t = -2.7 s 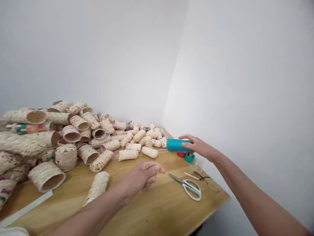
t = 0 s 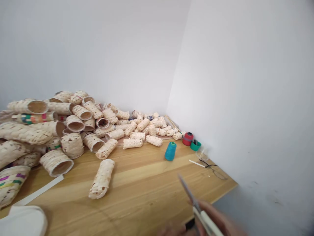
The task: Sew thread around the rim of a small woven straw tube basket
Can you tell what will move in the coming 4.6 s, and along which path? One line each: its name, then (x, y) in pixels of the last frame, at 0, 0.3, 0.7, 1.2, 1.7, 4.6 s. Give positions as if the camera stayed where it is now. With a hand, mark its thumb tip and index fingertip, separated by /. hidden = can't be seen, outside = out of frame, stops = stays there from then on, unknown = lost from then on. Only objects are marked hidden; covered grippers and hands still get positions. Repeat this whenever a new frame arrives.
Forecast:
white-handled scissors: hidden hidden (207, 160) (223, 167) (224, 168) hidden

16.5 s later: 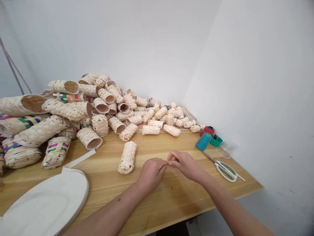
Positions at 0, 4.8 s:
left hand: (166, 165)/(170, 170) (179, 116)/(182, 120)
right hand: (171, 163)/(170, 165) (224, 131)/(206, 135)

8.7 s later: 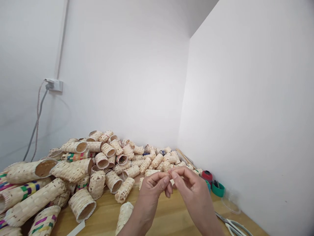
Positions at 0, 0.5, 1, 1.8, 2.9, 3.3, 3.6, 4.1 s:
left hand: (170, 177)/(173, 185) (170, 176)/(172, 185) (170, 176)/(173, 185) (170, 176)/(173, 185) (172, 177)/(175, 183) (171, 177)/(175, 183) (168, 175)/(170, 176) (166, 173)/(167, 176)

